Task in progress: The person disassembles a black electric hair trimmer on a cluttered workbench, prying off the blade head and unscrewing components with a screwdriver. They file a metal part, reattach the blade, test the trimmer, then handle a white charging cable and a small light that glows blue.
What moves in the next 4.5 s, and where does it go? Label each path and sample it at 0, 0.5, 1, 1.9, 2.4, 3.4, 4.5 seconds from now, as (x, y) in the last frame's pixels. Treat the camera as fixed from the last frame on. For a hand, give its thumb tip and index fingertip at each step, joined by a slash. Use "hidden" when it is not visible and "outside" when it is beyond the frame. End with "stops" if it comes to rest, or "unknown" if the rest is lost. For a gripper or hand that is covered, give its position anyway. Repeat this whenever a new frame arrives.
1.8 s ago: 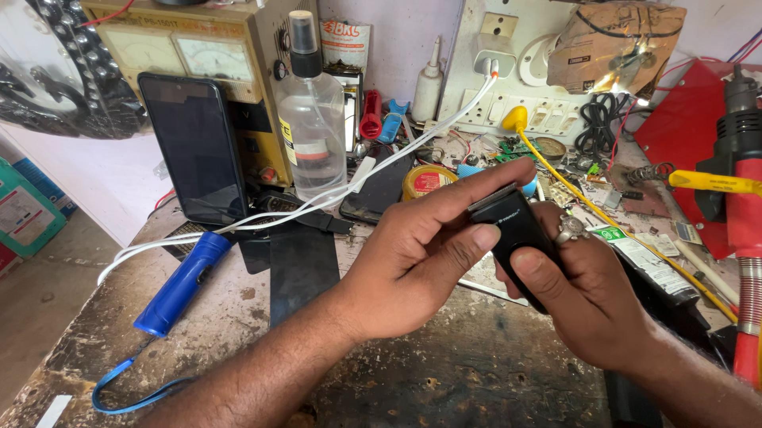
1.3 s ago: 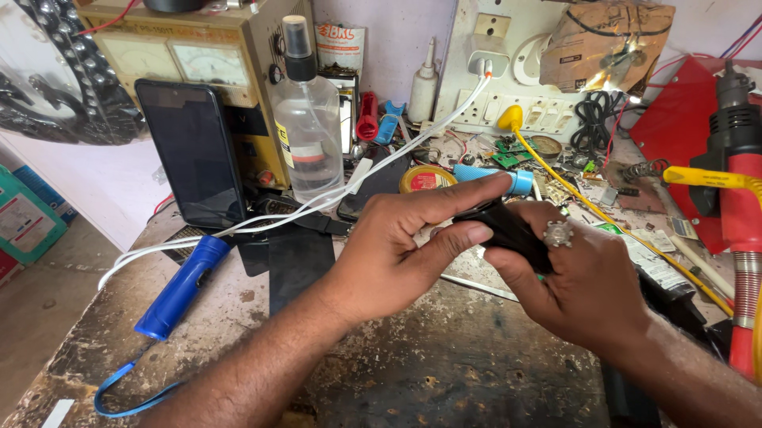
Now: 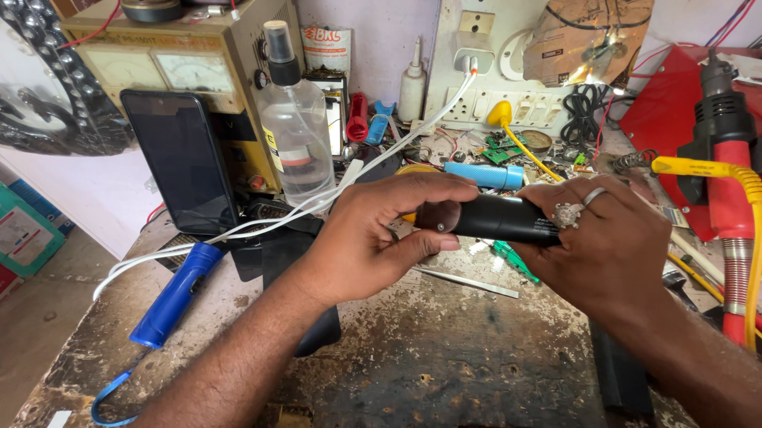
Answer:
black electric hair trimmer: (494, 219) (480, 208) (465, 185) (433, 174) (420, 159) (415, 168) (239, 261)
left hand: (454, 243)/(474, 192) (444, 228)/(447, 166) (425, 200)/(393, 132) (433, 205)/(435, 158) (442, 195)/(444, 156) (435, 195)/(444, 178) (257, 281)/(224, 268)
right hand: (514, 230)/(533, 197) (478, 242)/(508, 184) (491, 235)/(500, 182) (472, 263)/(505, 213) (524, 222)/(487, 210) (504, 220)/(474, 222) (471, 238)/(484, 231)

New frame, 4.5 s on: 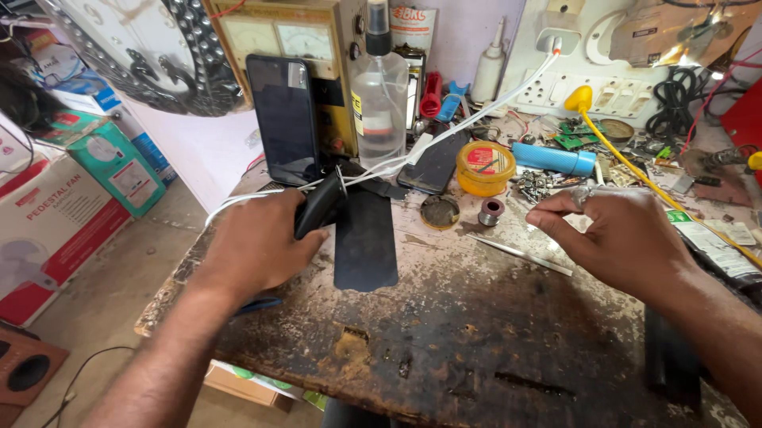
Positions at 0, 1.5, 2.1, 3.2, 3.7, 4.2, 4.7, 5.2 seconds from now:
black electric hair trimmer: (313, 212) (302, 228) stops
black rectangular case: (671, 354) (671, 354) (671, 354) (671, 354) (671, 354) (686, 335) (685, 319) (685, 319)
left hand: (323, 234)/(297, 220) (537, 170)/(503, 189) (521, 205)/(493, 211) (529, 200)/(502, 198) (490, 236)/(500, 199) (474, 236)/(486, 210) (454, 131)/(453, 136) (408, 96)/(411, 102)
right hand: (528, 222)/(543, 218) (554, 203)/(572, 211) (550, 215)/(567, 201) unknown

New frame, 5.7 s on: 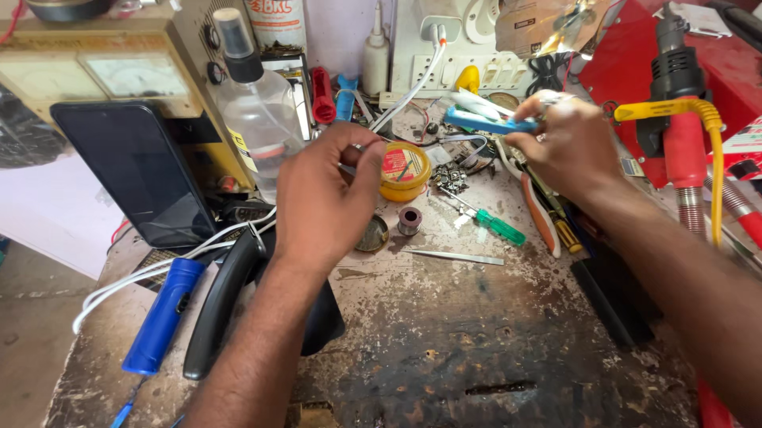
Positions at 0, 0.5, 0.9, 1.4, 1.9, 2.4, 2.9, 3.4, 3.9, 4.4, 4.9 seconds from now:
light blue casing with circuit board: (491, 120) (505, 203) (491, 237) (484, 246) (497, 240) (499, 149) (478, 138) (456, 126) stops
small white oval light: (479, 105) (455, 151) stops
small solder wire spool: (408, 221) (408, 221) (408, 221) (408, 221) (408, 221) (408, 221) (408, 221) (410, 206) (416, 198) (423, 189) (423, 189)
left hand: (376, 150)/(369, 147) (467, 203)/(451, 176) (482, 261)/(476, 226) (455, 218)/(455, 222) (467, 243)/(464, 234) (355, 156)/(349, 133) (308, 124)/(314, 111) (152, 81)/(179, 79) (113, 75)/(146, 71) (350, 134)/(326, 101) (363, 149)/(363, 139)
right hand: (504, 141)/(516, 127) (538, 202)/(543, 187) (516, 247)/(524, 237) (511, 253)/(520, 235) (514, 255)/(521, 227) (516, 181)/(528, 149) (417, 161)/(431, 123) (412, 223)/(417, 209) (375, 243)/(385, 203) (500, 287)/(503, 255) (538, 184)/(540, 170)

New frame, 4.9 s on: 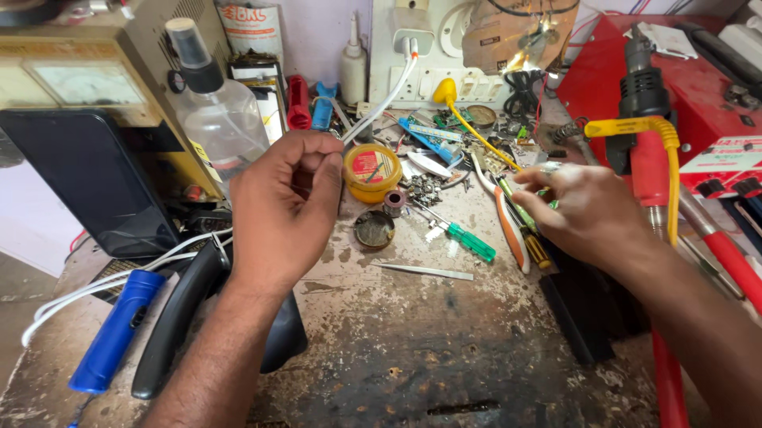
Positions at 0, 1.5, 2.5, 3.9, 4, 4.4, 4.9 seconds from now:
left hand: (334, 160)/(335, 149) (306, 237)/(300, 227) (330, 255)/(303, 231) (374, 240)/(367, 230) (397, 263)/(396, 249) (418, 254)/(419, 257) (401, 196)/(381, 183)
right hand: (514, 196)/(517, 183) (367, 192)/(371, 166) (333, 227)/(336, 181) (535, 323)/(541, 298) (524, 347)/(527, 320) (504, 352)/(510, 336) (514, 327)/(524, 311)

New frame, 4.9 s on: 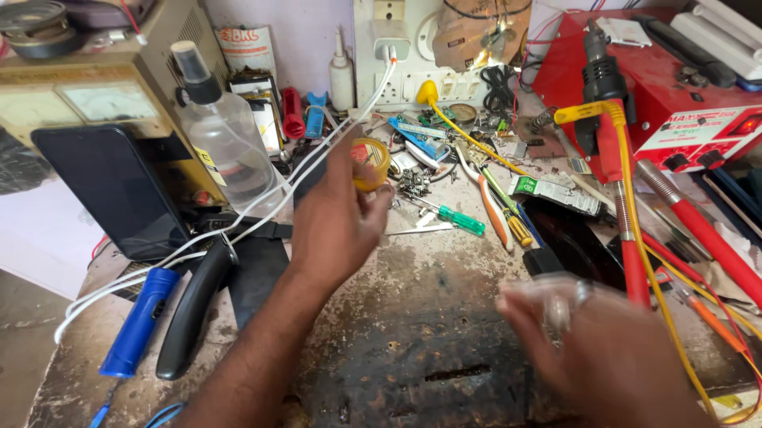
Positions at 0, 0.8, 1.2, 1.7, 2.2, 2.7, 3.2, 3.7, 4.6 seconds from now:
small white oval light: (420, 155) (392, 172) (348, 163) (374, 192) (401, 194) (420, 204) (423, 262) stops
white charging cable: (256, 226) (256, 226) (256, 226) (256, 226) (256, 226) (256, 226) (265, 223) (249, 227) (248, 210)
left hand: (392, 190)/(373, 179) (413, 175)/(407, 165) (332, 136)/(372, 167) (362, 158)/(391, 193) (392, 166)/(433, 185) (415, 222)/(411, 233) (89, 314)/(79, 309) (19, 249)/outside (95, 181)/(102, 132)
right hand: (505, 303)/(514, 287) (435, 193)/(435, 187) (396, 161)/(397, 158) (408, 215)/(404, 151) (398, 238)/(399, 153) (423, 238)/(410, 188) (434, 299)/(427, 250) (415, 266)/(432, 234) (299, 377)/(265, 288)

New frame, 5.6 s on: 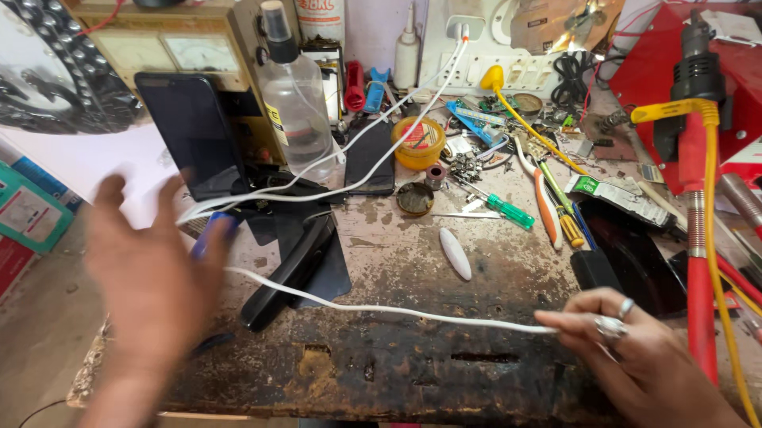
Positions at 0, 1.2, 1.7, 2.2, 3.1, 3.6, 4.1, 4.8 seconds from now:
small white oval light: (455, 253) (451, 197) (454, 206) (475, 226) (453, 212) (470, 215) (477, 221) (458, 231)
white charging cable: (286, 199) (287, 208) (292, 210) (287, 214) (295, 216) (293, 221) (292, 222) (300, 225)
left hand: (214, 226)/(197, 189) (450, 192)/(462, 166) (450, 200)/(463, 184) (462, 212)/(493, 194) (443, 201)/(469, 188) (465, 235)/(471, 213) (475, 238)/(481, 216) (406, 177)/(470, 169)
right hand: (564, 347)/(540, 318) (494, 218)/(488, 201) (502, 222)/(498, 204) (508, 224)/(492, 215) (489, 237)/(493, 218) (492, 239)/(494, 226) (497, 236)/(496, 229) (482, 241)/(484, 234)

